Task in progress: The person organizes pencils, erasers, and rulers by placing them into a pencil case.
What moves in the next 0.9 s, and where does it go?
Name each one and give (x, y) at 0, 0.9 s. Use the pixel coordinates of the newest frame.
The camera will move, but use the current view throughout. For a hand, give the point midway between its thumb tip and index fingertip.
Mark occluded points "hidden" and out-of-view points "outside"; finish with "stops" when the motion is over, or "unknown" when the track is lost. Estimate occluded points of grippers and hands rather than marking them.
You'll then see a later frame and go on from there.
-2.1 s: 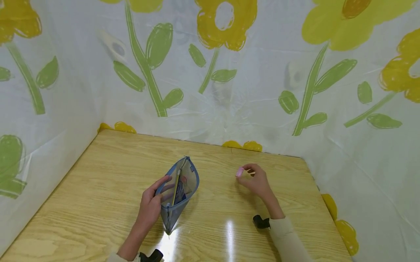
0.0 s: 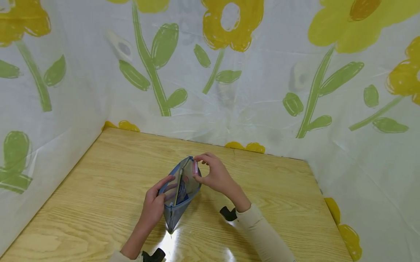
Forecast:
small pink eraser: (196, 168) (186, 177)
right hand: (191, 169) (202, 169)

